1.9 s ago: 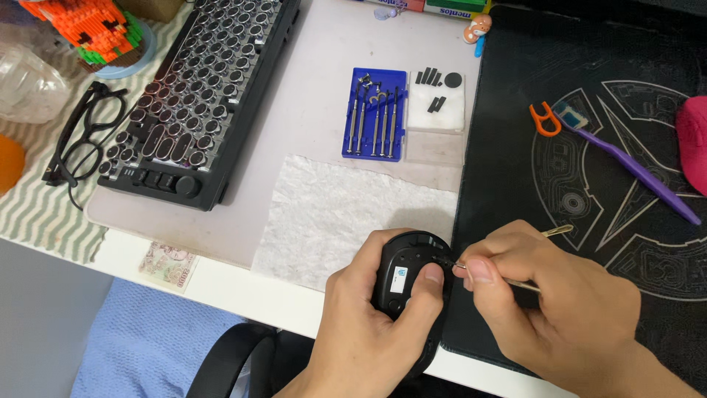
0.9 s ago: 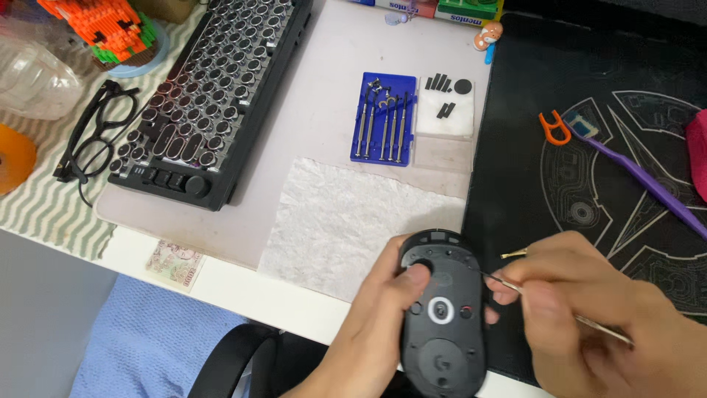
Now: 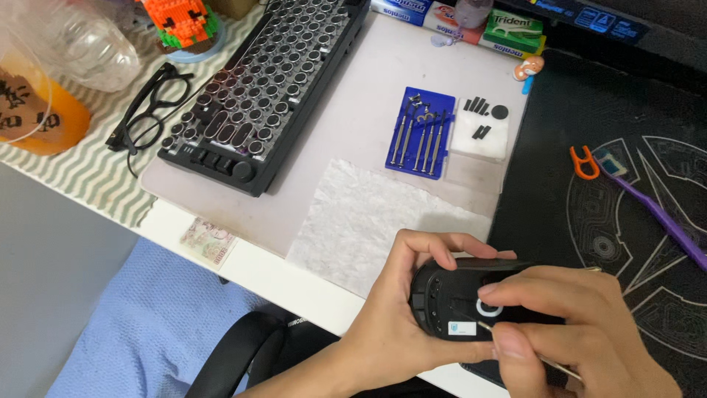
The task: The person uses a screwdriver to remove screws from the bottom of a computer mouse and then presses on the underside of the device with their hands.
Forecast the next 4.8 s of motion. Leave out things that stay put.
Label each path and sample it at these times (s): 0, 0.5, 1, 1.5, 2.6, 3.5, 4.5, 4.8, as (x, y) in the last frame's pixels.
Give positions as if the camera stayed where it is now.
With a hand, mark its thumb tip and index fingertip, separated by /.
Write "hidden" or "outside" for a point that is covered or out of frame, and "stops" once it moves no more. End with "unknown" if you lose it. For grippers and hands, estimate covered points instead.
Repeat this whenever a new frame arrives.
black computer mouse: (481, 300) (468, 298) (464, 296) (464, 292) stops
small silver precision screwdriver: (536, 354) (501, 340) (487, 334) (484, 331) (484, 329) (495, 321) (491, 317) (491, 314)
left hand: (498, 347)/(448, 270) (486, 337)/(442, 268) (485, 323)/(441, 265) (484, 318)/(443, 263) (483, 317)/(442, 262) (488, 320)/(441, 261) (487, 319)/(441, 262) (485, 315)/(442, 262)
right hand: (511, 315)/(502, 337) (475, 298)/(477, 318) (471, 297)/(472, 321) (469, 294)/(472, 321) (471, 295)/(471, 318) (480, 292)/(482, 317) (476, 287)/(477, 315) (477, 287)/(475, 316)

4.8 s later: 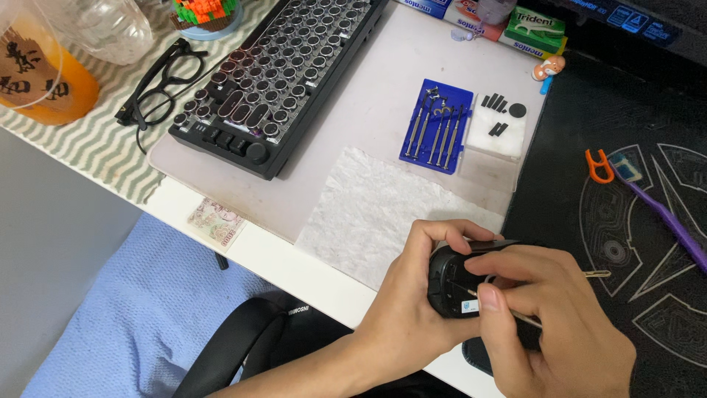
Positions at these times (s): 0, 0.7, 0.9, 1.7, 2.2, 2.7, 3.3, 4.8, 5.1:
black computer mouse: (481, 281) (464, 285) (466, 285) (458, 286) (467, 287) (480, 279) (487, 219) (457, 208) (454, 214)
small silver precision screwdriver: (508, 310) (504, 282) (513, 270) (498, 276) (503, 259) (519, 274) (590, 246) (538, 270) (533, 274)
left hand: (504, 309)/(461, 254) (500, 313)/(465, 256) (503, 319)/(462, 254) (500, 314)/(460, 251) (508, 329)/(459, 249) (444, 279)/(466, 251) (492, 277)/(496, 226) (466, 265)/(466, 222) (470, 271)/(459, 230)
right hand: (495, 282)/(491, 310) (478, 274)/(538, 327) (484, 277)/(523, 314) (462, 268)/(491, 295) (478, 257)/(484, 264) (492, 264)/(498, 282) (605, 230)/(561, 250) (513, 256)/(517, 268) (502, 265)/(505, 270)

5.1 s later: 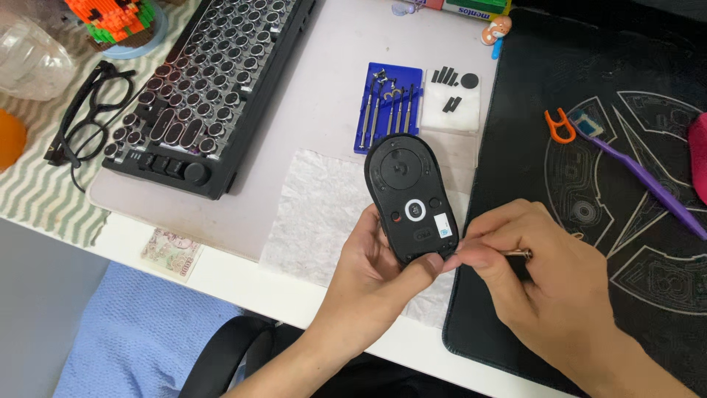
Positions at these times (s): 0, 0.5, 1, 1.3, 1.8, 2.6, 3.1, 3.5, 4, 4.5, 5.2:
small silver precision screwdriver: (497, 253) (496, 258) (486, 271) (468, 271) (466, 271) (486, 273) (492, 255) (490, 253) (518, 253) (543, 173) (521, 202)
gold metal tweezers: (577, 235) (577, 235) (577, 235) (577, 235) (577, 235) (577, 235) (577, 235) (577, 235) (577, 235) (577, 235) (552, 256)
left hand: (436, 259)/(421, 217) (438, 260)/(422, 213) (435, 259)/(421, 218) (434, 260)/(416, 216) (432, 260)/(424, 213) (439, 266)/(428, 202) (436, 267)/(431, 209) (435, 265)/(422, 225) (429, 259)/(422, 217) (432, 251)/(422, 215) (439, 256)/(437, 200)
right hand: (465, 249)/(470, 253) (463, 251)/(473, 255) (455, 268)/(457, 264) (446, 284)/(456, 264) (450, 304)/(469, 276) (465, 275)/(452, 262) (479, 253)/(478, 258) (478, 251)/(470, 258) (513, 238)/(500, 259) (526, 198)/(525, 168) (559, 269)/(544, 255)

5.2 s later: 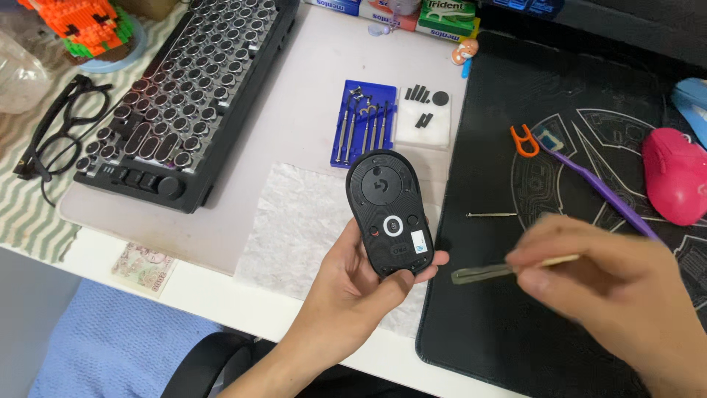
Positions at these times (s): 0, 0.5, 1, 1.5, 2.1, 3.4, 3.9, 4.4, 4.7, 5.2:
gold metal tweezers: (515, 268) (491, 250) (477, 265) (468, 270) (460, 271) (460, 276) (461, 271) (464, 271) (462, 276) (474, 268)
left hand: (410, 269)/(408, 214) (415, 275)/(408, 226) (416, 277)/(409, 227) (415, 280)/(408, 232) (413, 281)/(407, 239) (411, 277)/(405, 233) (415, 282)/(407, 234) (421, 284)/(412, 234) (418, 281)/(408, 237) (407, 274)/(407, 222)
right hand: (523, 279)/(510, 267) (502, 263)/(500, 261) (484, 274)/(479, 263) (477, 277)/(471, 267) (466, 278)/(466, 273) (465, 276)/(462, 268) (465, 274)/(460, 270) (463, 270)/(460, 271) (464, 272)/(457, 273) (476, 269)/(470, 264)

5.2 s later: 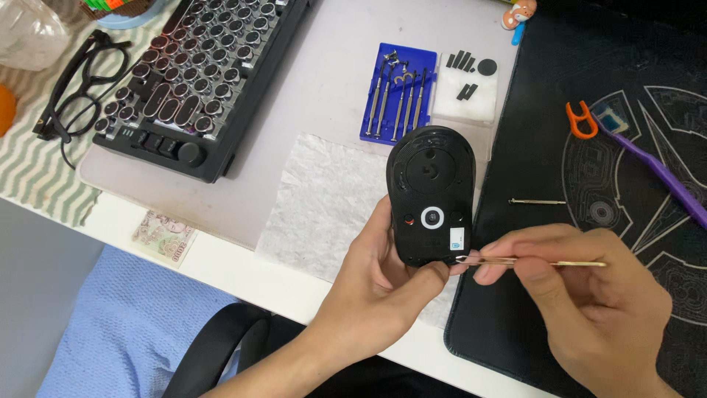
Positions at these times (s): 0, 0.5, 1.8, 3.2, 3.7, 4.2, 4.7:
black computer mouse: (431, 201) (427, 197) (423, 194) stops
small silver precision screwdriver: (537, 201) (537, 201) (519, 260) (502, 259) (497, 261) (493, 263) (492, 266)
gold metal tweezers: (530, 262) (638, 172) (587, 182) stops
left hand: (446, 262)/(448, 204) (444, 261)/(440, 194) (451, 256)/(446, 202) (450, 256)/(443, 217) (451, 254)/(441, 209) (449, 251)/(443, 199) (450, 251)/(440, 200)
right hand: (526, 262)/(519, 255) (620, 165)/(635, 160) (515, 273)/(537, 257) (491, 258)/(494, 251) (482, 252)/(470, 257) (485, 259)/(473, 261) (478, 251)/(465, 245)

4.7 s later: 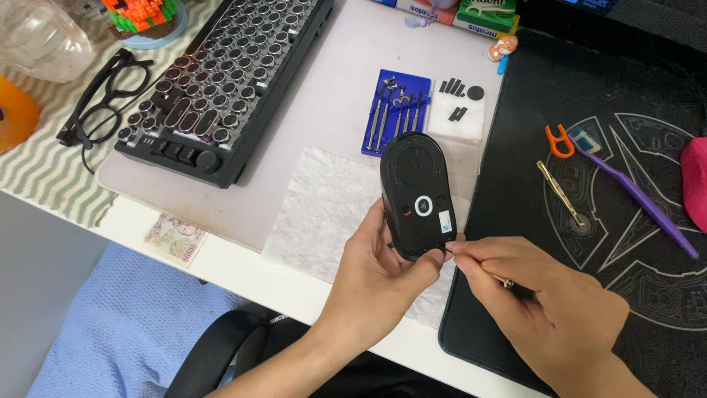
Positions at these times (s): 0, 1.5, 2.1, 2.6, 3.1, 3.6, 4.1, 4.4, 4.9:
small silver precision screwdriver: (482, 269) (463, 244) (473, 246) (486, 252) (481, 254) (477, 256) (480, 251) stops
right hand: (468, 254)/(457, 249) (453, 250)/(511, 272) (449, 250)/(478, 263) (462, 255)/(455, 247) (462, 257)/(456, 252) (459, 258)/(453, 253) (460, 248)/(456, 251) stops

